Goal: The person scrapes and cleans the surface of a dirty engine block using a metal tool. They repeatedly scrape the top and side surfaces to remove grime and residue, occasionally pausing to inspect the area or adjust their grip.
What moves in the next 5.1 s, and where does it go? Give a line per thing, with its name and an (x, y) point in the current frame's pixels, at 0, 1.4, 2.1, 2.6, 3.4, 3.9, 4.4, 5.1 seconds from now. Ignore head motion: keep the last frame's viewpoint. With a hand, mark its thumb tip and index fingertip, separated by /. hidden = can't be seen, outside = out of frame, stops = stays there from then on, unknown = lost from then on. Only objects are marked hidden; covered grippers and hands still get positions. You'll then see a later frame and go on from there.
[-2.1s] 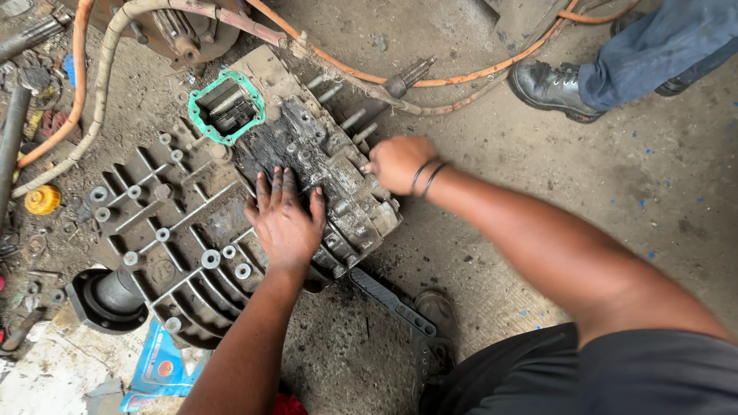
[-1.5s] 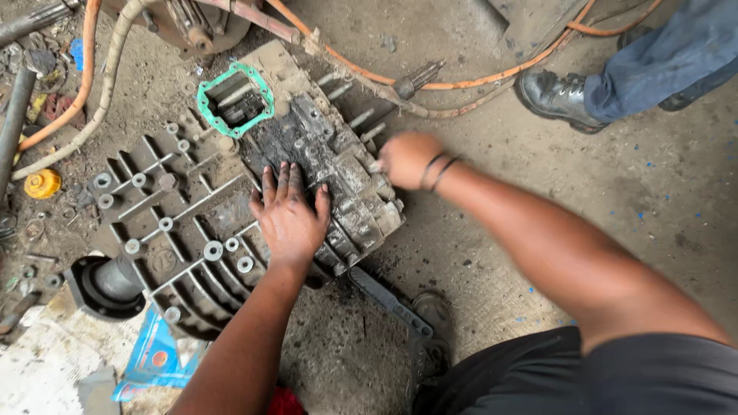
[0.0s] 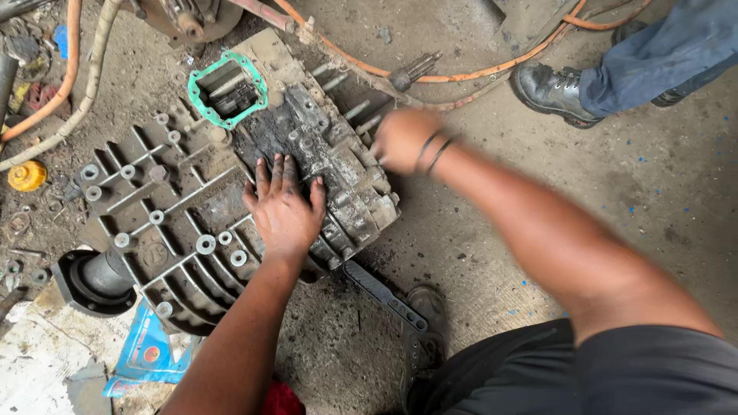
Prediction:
flat metal scraper blade: (375, 152) (371, 151) (391, 168) (399, 189) (367, 227) (396, 225) (401, 218) (409, 211)
left hand: (314, 179)/(285, 158) (316, 180)/(287, 159) (330, 181)/(299, 150) (333, 228)/(303, 177) (369, 238)/(366, 223) (393, 240)/(388, 232) (390, 222)/(389, 234) (396, 221)/(392, 207)
right hand: (377, 150)/(388, 151) (375, 152)/(387, 156) (400, 175)/(404, 172) (406, 198)/(411, 183) (388, 232)/(379, 220) (419, 237)/(412, 224) (426, 244)/(423, 224) (436, 227)/(442, 214)

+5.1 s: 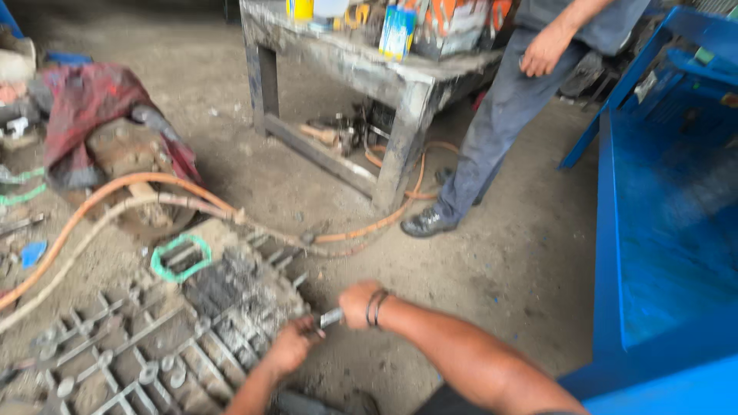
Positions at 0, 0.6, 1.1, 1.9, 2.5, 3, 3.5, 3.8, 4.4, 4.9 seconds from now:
flat metal scraper blade: (329, 318) (311, 303) (310, 298) (309, 304) (311, 310) (308, 313) (307, 318) (308, 317) (321, 282) (314, 251)
left hand: (323, 333)/(319, 323) (293, 322)/(298, 329) (306, 323)/(308, 328) (301, 329)/(304, 336) (301, 337)/(303, 345) (302, 329)/(304, 337) (301, 339)/(302, 349) (303, 338)/(302, 350) (303, 316)/(300, 326) (242, 312)/(222, 295)
right hand: (346, 320)/(351, 312) (305, 326)/(318, 322) (299, 291)/(305, 305) (302, 301)/(307, 301) (301, 311)/(310, 317) (300, 306)/(309, 297) (301, 317)/(313, 323) (302, 319)/(315, 325) (314, 283)/(321, 288) (317, 239)/(320, 239)

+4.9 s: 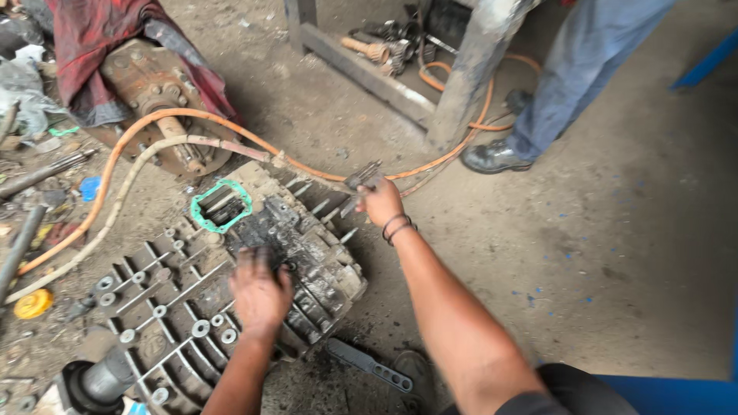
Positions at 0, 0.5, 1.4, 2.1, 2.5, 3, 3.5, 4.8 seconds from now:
flat metal scraper blade: (356, 199) (350, 223) (352, 221) (364, 226) (361, 222) (359, 221) (359, 217) (364, 233)
right hand: (359, 186)/(362, 186) (350, 213)/(350, 218) (352, 213)/(349, 220) (365, 220)/(361, 221) (367, 219)/(362, 220) (366, 214)/(359, 220) (367, 212)/(362, 215) (373, 213)/(367, 218)

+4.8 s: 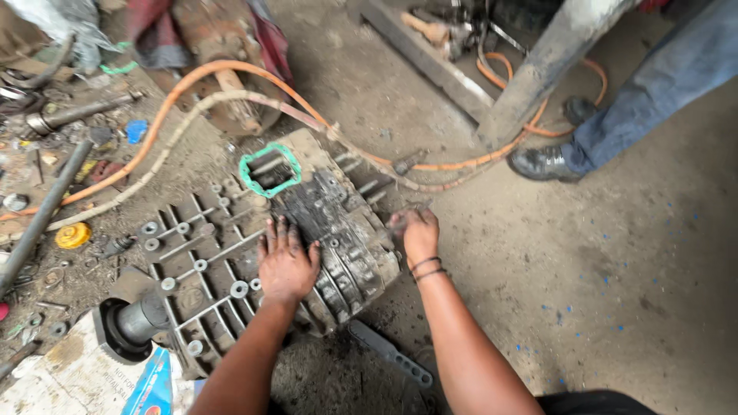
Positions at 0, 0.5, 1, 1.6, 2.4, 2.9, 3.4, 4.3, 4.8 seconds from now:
flat metal scraper blade: (394, 228) (394, 238) (396, 239) (383, 234) (387, 245) (379, 262) (376, 263) (375, 266) (391, 250)
left hand: (314, 245)/(289, 225) (326, 202)/(363, 207) (336, 200)/(371, 207) (340, 206)/(370, 214) (344, 210)/(367, 218) (345, 210)/(364, 218) (344, 212)/(366, 219) (345, 211)/(364, 219) (352, 199)/(377, 206)
right hand: (407, 210)/(400, 214) (387, 227)/(378, 219) (389, 216)/(379, 209) (378, 222)/(369, 221) (375, 227)/(367, 219) (375, 237)/(369, 217) (382, 233)/(370, 220) (377, 235)/(368, 220) (396, 224)/(382, 207)

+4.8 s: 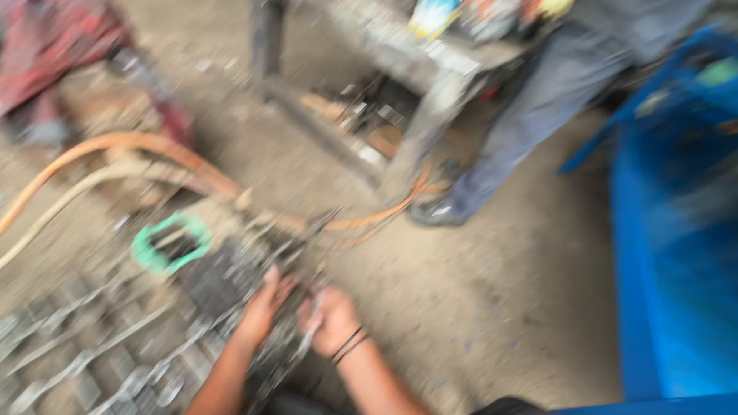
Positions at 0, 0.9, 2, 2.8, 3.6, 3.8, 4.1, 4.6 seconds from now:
flat metal scraper blade: (314, 317) (307, 298) (303, 299) hidden (298, 295) (301, 308) (285, 325) (294, 315)
left hand: (270, 271)/(295, 275) (236, 290)/(289, 296) (250, 287)/(299, 299) (261, 287)/(281, 294) (219, 321)/(198, 306) (219, 319)/(202, 307) (219, 319)/(204, 307) (221, 320)/(207, 312)
right hand: (316, 291)/(301, 276) (333, 277)/(275, 277) (333, 289)/(282, 292) (285, 297)/(272, 293) (301, 301)/(299, 297) (300, 305)/(302, 305) (297, 323)/(288, 320) (304, 321)/(298, 309)

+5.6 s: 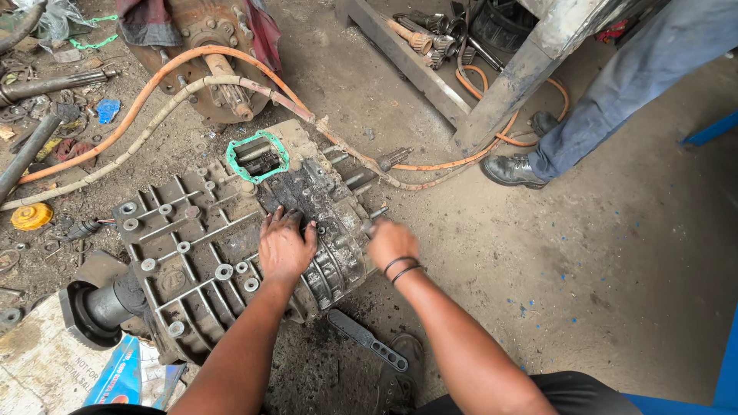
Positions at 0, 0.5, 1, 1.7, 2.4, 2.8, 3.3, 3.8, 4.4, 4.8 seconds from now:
flat metal scraper blade: (370, 229) (364, 235) (368, 229) (370, 231) (345, 242) (369, 230) (367, 236) (369, 235) (341, 250) hidden
left hand: (311, 221)/(300, 213) (310, 220)/(300, 213) (312, 221)/(301, 213) (312, 222)/(300, 215) (314, 221)/(303, 213) (314, 221)/(305, 213) (314, 220)/(303, 213) (311, 221)/(302, 213) (311, 220)/(309, 213) (322, 244)/(323, 254)
right hand: (372, 240)/(375, 234) (371, 244)/(370, 238) (374, 248)/(373, 234) (374, 241)/(376, 233) (348, 256)/(340, 245) (372, 241)/(370, 231) (372, 241)/(369, 236) (369, 247)/(369, 236) (350, 255)/(349, 251) (312, 284)/(309, 283)

